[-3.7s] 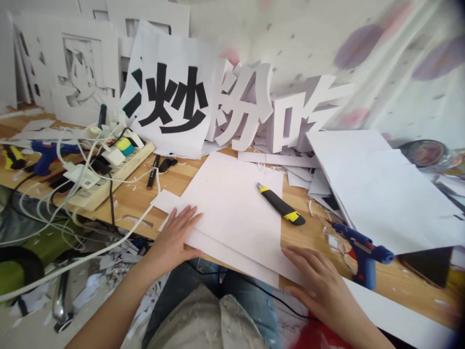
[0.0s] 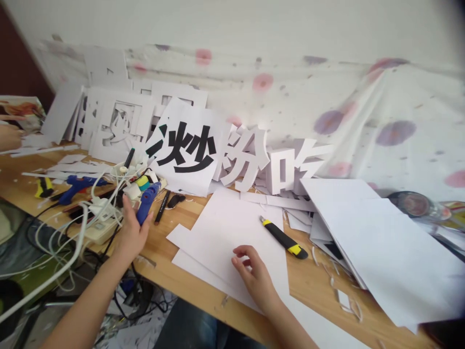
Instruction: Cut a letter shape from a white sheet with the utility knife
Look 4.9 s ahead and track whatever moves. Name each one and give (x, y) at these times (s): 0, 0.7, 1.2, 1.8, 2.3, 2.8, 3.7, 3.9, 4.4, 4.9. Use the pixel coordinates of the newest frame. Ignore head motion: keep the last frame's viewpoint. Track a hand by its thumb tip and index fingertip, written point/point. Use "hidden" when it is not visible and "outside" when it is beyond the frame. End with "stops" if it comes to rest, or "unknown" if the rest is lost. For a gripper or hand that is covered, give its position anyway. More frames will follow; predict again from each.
blue hot glue gun: (147, 201) (154, 197) (156, 198) (159, 200) stops
long white foam board strip: (283, 305) (283, 305) (283, 305) (298, 309) (302, 304) (300, 301) (303, 310) stops
left hand: (153, 213)/(124, 195) (158, 207)/(151, 199) (162, 211)/(152, 196) (199, 248)/(193, 228) (206, 247)/(203, 226) (199, 259)/(202, 235) (207, 279)/(216, 253) (205, 280)/(213, 250) stops
right hand: (234, 257)/(234, 255) (240, 266)/(238, 268) (243, 289)/(242, 256) (251, 297)/(253, 259) (253, 293)/(254, 255) (268, 311)/(260, 273) (294, 327)/(281, 304) (294, 327)/(281, 306) (295, 328)/(282, 307) (297, 330)/(282, 307)

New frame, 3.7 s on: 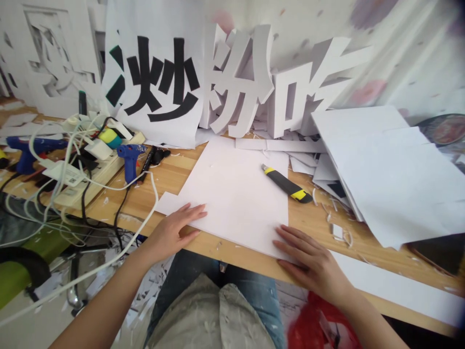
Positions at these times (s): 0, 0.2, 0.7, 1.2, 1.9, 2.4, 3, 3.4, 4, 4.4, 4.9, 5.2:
long white foam board strip: (298, 251) (298, 251) (299, 251) (298, 252) (297, 253) (297, 253) (306, 253) (306, 256) stops
left hand: (198, 230)/(205, 206) (196, 231)/(202, 203) (196, 231)/(201, 204) (195, 231)/(202, 205) (198, 231)/(203, 209) (197, 231)/(204, 207) (209, 235)/(218, 216) (206, 236)/(217, 215) (201, 234)/(212, 205) (200, 234)/(212, 207) (200, 235)/(213, 209) (193, 236)/(212, 207)
right hand: (284, 258)/(273, 242) (284, 258)/(274, 244) (285, 259)/(274, 244) (287, 260)/(274, 244) (299, 261)/(284, 241) (296, 262)/(282, 240) (279, 257)/(269, 239) stops

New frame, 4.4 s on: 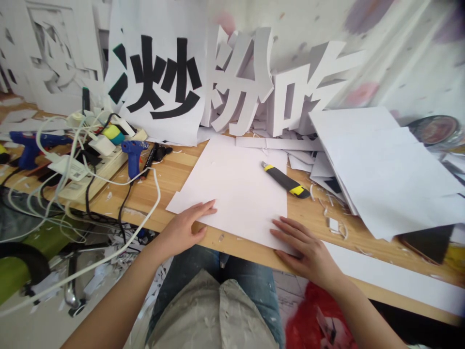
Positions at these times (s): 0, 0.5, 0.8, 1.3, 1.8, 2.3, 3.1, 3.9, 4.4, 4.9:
left hand: (204, 227)/(214, 201) (203, 228)/(215, 203) (196, 228)/(214, 200) (173, 211)/(183, 190) (179, 213)/(186, 193) (179, 213)/(186, 193) (179, 213)/(184, 193) (172, 214)/(183, 198) (185, 210)/(182, 199) (195, 211)/(186, 200)

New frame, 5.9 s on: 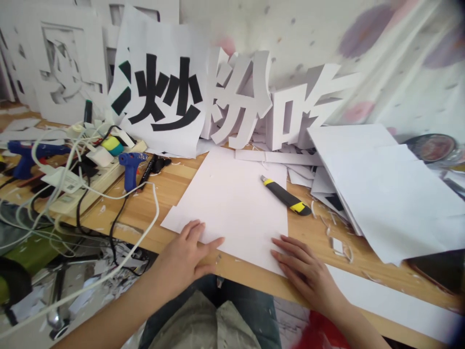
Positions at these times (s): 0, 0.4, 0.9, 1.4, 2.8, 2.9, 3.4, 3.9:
black and yellow utility knife: (286, 196) (286, 196) (286, 196) (284, 194) (204, 209) (203, 209) (201, 210) (200, 207)
left hand: (216, 267)/(223, 238) (218, 267)/(225, 242) (226, 279)/(233, 245) (223, 268)/(236, 246) (224, 270)/(234, 245) (223, 269)/(234, 245) (223, 269)/(234, 245) (221, 266)/(234, 244)
right hand: (285, 264)/(271, 254) (284, 265)/(271, 253) (284, 264)/(271, 254) (286, 203)/(286, 191) (211, 217)/(211, 210) (210, 217)/(210, 211) (207, 217)/(208, 213) (206, 212)/(209, 211)

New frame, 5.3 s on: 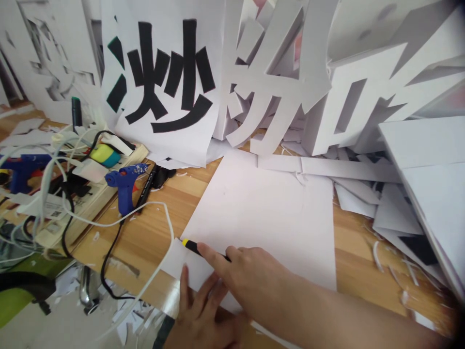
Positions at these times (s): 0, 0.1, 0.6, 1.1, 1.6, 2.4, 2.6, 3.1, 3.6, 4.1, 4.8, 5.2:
black and yellow utility knife: (207, 252) (207, 252) (211, 251) (209, 245) (209, 247) (215, 245) (217, 247) (275, 250) (277, 248) (281, 244) (217, 255) (208, 252)
left hand: (245, 335)/(253, 312) (244, 334)/(254, 312) (242, 337)/(255, 313) (241, 342)/(254, 313) (247, 332)/(257, 308) (235, 337)/(257, 313) (242, 346)/(258, 315) outside/(256, 318) outside/(258, 316) (246, 347)/(256, 309) (237, 340)/(258, 313) outside/(253, 310)
right hand: (228, 294)/(205, 259) (232, 293)/(206, 257) (238, 292)/(208, 249) (229, 267)/(205, 238) (226, 267)/(205, 238) (226, 257)/(210, 232) (228, 260)/(211, 233) (282, 262)/(269, 224) (287, 262)/(274, 225) (293, 256)/(279, 224) (232, 270)/(212, 240) (226, 274)/(203, 242)

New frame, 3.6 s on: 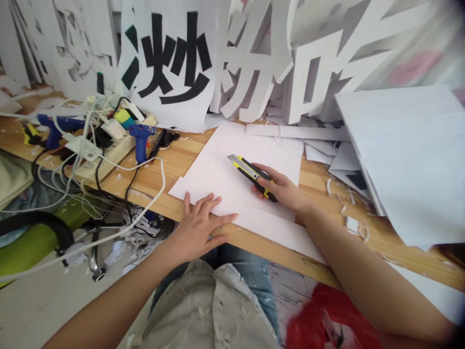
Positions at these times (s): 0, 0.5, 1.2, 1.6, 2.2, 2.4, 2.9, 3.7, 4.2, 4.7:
black and yellow utility knife: (253, 176) (255, 173) (209, 179) (203, 178) (202, 175) (202, 175) (202, 177) (207, 176) (211, 175) (216, 179)
left hand: (229, 237)/(237, 215) (228, 236)/(236, 215) (223, 235)/(237, 214) (224, 239)/(234, 214) (222, 237)/(235, 214) (221, 237)/(235, 215) (221, 233)/(235, 215) (222, 228)/(234, 212) (225, 225)/(235, 213) (224, 225)/(235, 213)
right hand: (257, 179)/(252, 165) (262, 176)/(255, 162) (220, 186)/(206, 171) (216, 190)/(200, 172) (216, 186)/(199, 171) (217, 188)/(199, 170) (222, 195)/(200, 174) (226, 190)/(204, 171) (230, 187)/(208, 171) (237, 191)/(214, 173)

